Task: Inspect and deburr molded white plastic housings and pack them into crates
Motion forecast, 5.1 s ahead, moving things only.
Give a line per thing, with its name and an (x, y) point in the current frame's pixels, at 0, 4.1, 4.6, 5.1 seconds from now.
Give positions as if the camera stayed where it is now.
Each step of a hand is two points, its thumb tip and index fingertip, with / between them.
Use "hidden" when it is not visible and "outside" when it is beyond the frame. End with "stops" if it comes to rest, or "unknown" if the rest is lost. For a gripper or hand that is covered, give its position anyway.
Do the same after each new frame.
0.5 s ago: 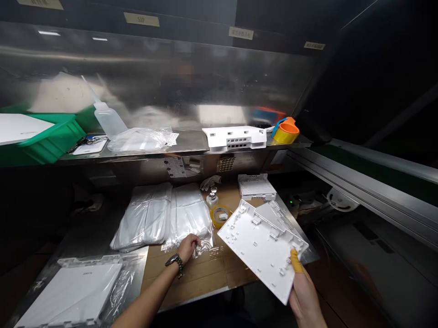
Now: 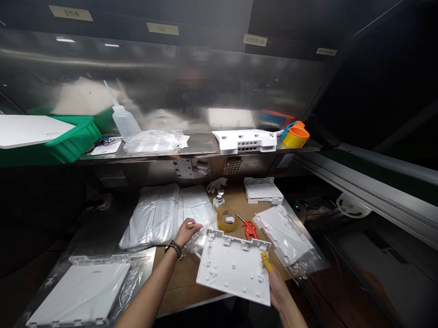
white plastic housing: (235, 265) (298, 222) stops
white plastic housing: hidden (327, 201) (242, 240) (243, 238)
clear plastic bag: (196, 217) (313, 231) stops
right hand: (261, 255)/(252, 252) (390, 219)/(380, 201) (302, 232)/(300, 214) (284, 228)/(280, 209)

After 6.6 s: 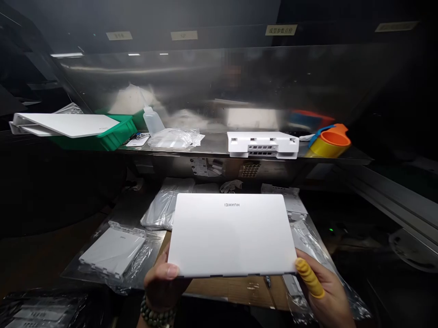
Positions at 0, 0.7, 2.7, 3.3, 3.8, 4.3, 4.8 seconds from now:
white plastic housing: (231, 235) (221, 238) (183, 235) (183, 237) (183, 238) (183, 245) (191, 262)
small white wipe: (238, 224) (238, 224) (185, 259) (174, 281) (242, 244) (240, 236) (246, 208)
left hand: (173, 266)/(193, 237) (190, 233)/(188, 233) (167, 240)/(165, 213) unknown
right hand: (292, 263)/(284, 244) (277, 259)/(266, 243) (187, 261)/(176, 254) (177, 280)/(167, 275) (249, 246)/(243, 241) (248, 244)/(239, 239) (254, 215)/(245, 209)

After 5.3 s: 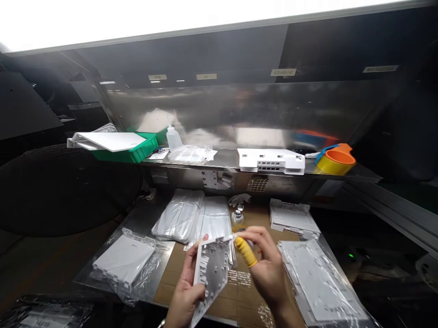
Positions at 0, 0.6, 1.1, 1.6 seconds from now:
white plastic housing: (212, 273) (213, 279) (202, 289) (292, 291)
clear plastic bag: (214, 220) (214, 220) (214, 220) (212, 231)
left hand: (207, 290)/(198, 240) (203, 292)/(197, 246) (179, 283)/(189, 277) (225, 272)/(223, 269)
right hand: (244, 243)/(239, 237) (238, 237)/(233, 234) (247, 244)/(244, 242) (321, 301)/(315, 294)

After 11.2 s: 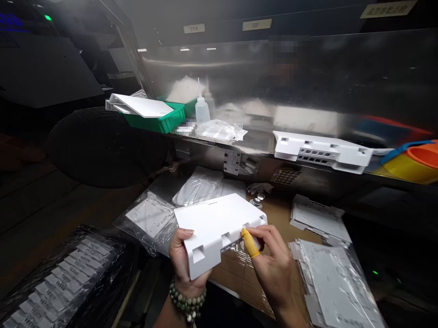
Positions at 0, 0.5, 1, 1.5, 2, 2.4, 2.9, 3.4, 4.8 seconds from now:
white plastic housing: (219, 228) (224, 231) (223, 233) (226, 233) (230, 241) (239, 244) (242, 253) (249, 252) (206, 215)
small white wipe: (244, 229) (262, 236) (221, 245) (302, 237) (298, 240) (295, 243) (318, 252) (310, 249) (228, 208)
left hand: (193, 231)/(199, 206) (193, 227)/(198, 211) (194, 231)/(202, 212) (159, 237)/(183, 219) unknown
right hand: (248, 238)/(244, 234) (268, 244)/(267, 240) (227, 252)/(222, 250) (303, 237)/(304, 229) (287, 240)/(277, 229) (292, 249)/(290, 238) (329, 251)/(311, 247) (318, 248)/(303, 250) (233, 208)/(231, 208)

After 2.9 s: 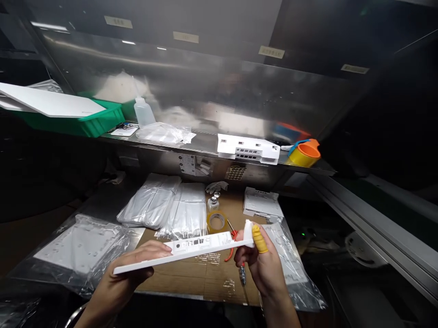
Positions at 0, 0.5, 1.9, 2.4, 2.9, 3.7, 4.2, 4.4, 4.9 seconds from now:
white plastic housing: (185, 252) (192, 250) (149, 225) (166, 225) (164, 228) (186, 231) (181, 220) (175, 214) (175, 213)
small white wipe: (248, 231) (244, 231) (175, 212) (173, 229) (169, 236) (240, 200) (210, 225) (200, 231) (149, 257)
left hand: (151, 264)/(165, 257) (154, 265)/(166, 261) (144, 251)/(148, 234) (161, 250)/(168, 235) (160, 256)/(165, 242) (157, 246)/(162, 236) (115, 228)/(155, 207) (141, 214)/(168, 207) (162, 209)/(165, 194)
right hand: (254, 228)/(245, 229) (248, 228)/(240, 233) (180, 211)/(179, 212) (182, 229)/(176, 228) (178, 237)/(172, 236) (236, 208)/(239, 201) (208, 233)/(210, 226) (204, 243)/(204, 229) (161, 256)/(150, 252)

